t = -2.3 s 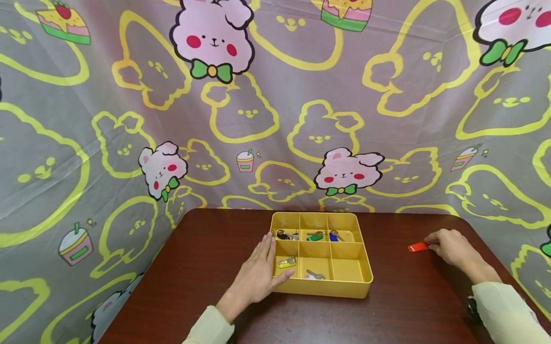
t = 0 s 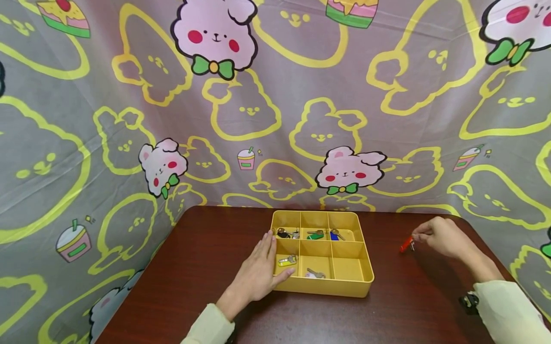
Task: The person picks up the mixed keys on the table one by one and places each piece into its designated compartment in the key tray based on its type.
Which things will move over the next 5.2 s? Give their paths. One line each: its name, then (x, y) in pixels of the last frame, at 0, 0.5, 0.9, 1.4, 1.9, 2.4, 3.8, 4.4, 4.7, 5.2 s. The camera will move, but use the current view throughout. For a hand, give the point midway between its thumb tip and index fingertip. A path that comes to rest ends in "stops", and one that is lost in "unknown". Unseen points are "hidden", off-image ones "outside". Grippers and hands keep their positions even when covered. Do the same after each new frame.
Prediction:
key with red tag: (407, 245) (404, 240) (400, 236) (396, 231) (393, 230) (388, 229) (371, 227) (364, 229) (362, 232) (358, 236)
right hand: (416, 239) (412, 235) (407, 232) (403, 227) (400, 225) (394, 225) (377, 220) (370, 223) (369, 226) (363, 230)

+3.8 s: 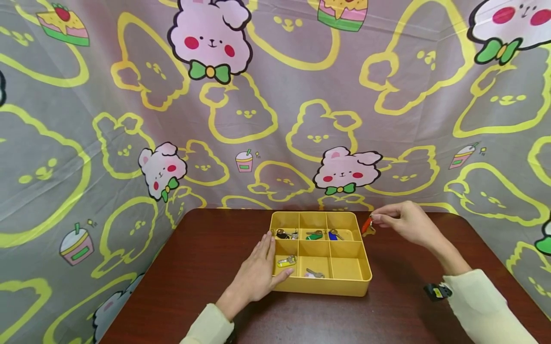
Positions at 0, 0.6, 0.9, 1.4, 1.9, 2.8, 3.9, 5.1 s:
key with red tag: (368, 226) (361, 228) (359, 231) (355, 235) (352, 240) (342, 252) (345, 269) (345, 269)
right hand: (374, 219) (367, 222) (366, 224) (360, 229) (356, 233) (346, 246) (343, 254) (346, 253)

